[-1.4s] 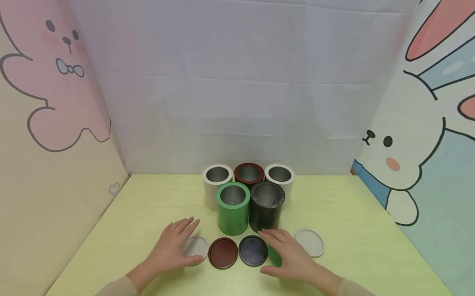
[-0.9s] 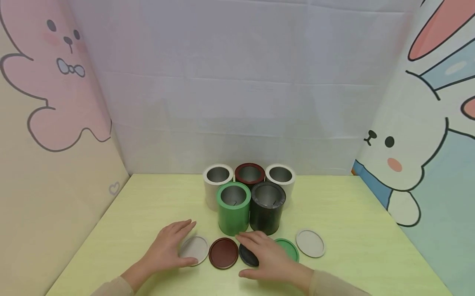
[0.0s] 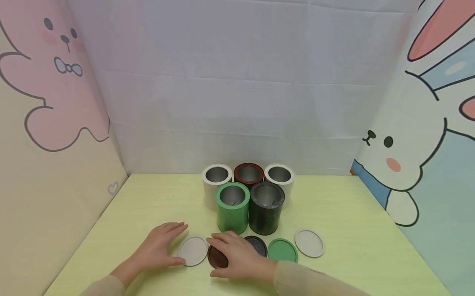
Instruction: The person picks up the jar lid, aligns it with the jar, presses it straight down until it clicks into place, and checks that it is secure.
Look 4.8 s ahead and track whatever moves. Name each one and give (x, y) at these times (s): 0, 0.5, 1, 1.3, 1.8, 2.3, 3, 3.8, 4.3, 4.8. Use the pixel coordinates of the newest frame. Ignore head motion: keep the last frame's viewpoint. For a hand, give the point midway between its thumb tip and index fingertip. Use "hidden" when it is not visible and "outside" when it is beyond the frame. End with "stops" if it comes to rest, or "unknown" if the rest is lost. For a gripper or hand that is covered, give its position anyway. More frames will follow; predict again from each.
white jar lid: (193, 251) (193, 251) (193, 251) (193, 251) (193, 251) (192, 251) (192, 248) (186, 232) (189, 222) (197, 211)
left hand: (186, 243) (185, 246) (185, 248) (186, 250) (186, 252) (185, 253) (184, 250) (176, 235) (178, 226) (187, 216)
right hand: (206, 255) (201, 253) (197, 252) (196, 253) (197, 254) (198, 254) (198, 249) (194, 232) (197, 222) (206, 213)

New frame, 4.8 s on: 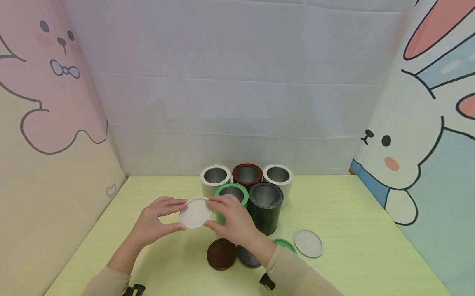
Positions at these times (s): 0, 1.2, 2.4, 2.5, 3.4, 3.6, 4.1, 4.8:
white jar lid: (195, 212) (216, 183) (215, 172) stops
left hand: (185, 217) (205, 185) (206, 173) (206, 172) (207, 175) stops
right hand: (204, 214) (224, 184) (222, 173) (221, 173) (222, 179) (222, 179) (223, 179) (219, 174)

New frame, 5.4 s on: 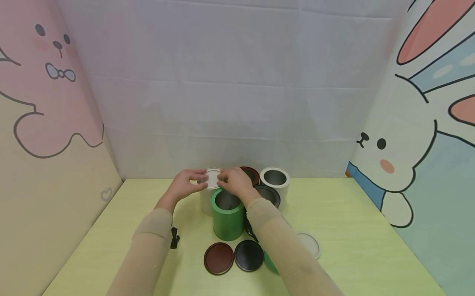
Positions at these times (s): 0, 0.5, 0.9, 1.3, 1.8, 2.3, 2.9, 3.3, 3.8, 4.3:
left hand: (206, 181) (206, 181) (206, 182) (206, 182) (207, 182) (206, 182) (206, 182) (207, 182) (206, 184) (207, 198)
right hand: (216, 180) (216, 180) (217, 180) (217, 180) (217, 180) (218, 181) (218, 181) (220, 183) (225, 187) (238, 198)

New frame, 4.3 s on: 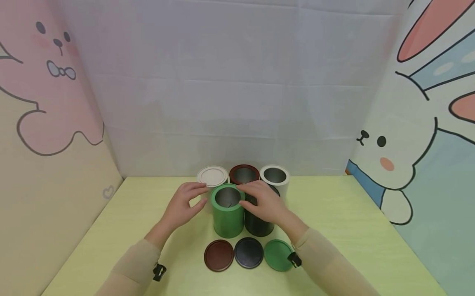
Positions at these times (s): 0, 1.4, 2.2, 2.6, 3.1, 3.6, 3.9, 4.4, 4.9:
dark red jar lid: (219, 255) (219, 255) (219, 255) (219, 255) (219, 255) (219, 257) (219, 258) (221, 249) (224, 240)
left hand: (207, 196) (211, 239) (215, 256) (215, 259) (215, 260) (214, 262) (214, 263) (216, 256) (218, 247)
right hand: (237, 196) (249, 250) (229, 257) (225, 259) (223, 261) (223, 262) (223, 263) (227, 254) (230, 246)

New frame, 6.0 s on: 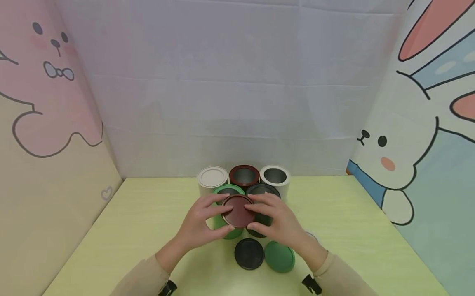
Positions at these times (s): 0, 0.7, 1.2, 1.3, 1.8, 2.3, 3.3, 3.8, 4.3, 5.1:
dark red jar lid: (238, 211) (247, 185) (245, 174) stops
left hand: (232, 218) (241, 189) (240, 177) stops
right hand: (246, 217) (254, 189) (251, 177) stops

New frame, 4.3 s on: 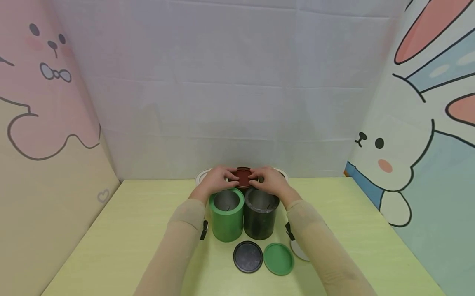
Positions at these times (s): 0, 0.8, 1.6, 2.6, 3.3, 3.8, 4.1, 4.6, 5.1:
right hand: (248, 180) (247, 180) (248, 180) (258, 186) (277, 203) (293, 216) (301, 222) (308, 234) (310, 244)

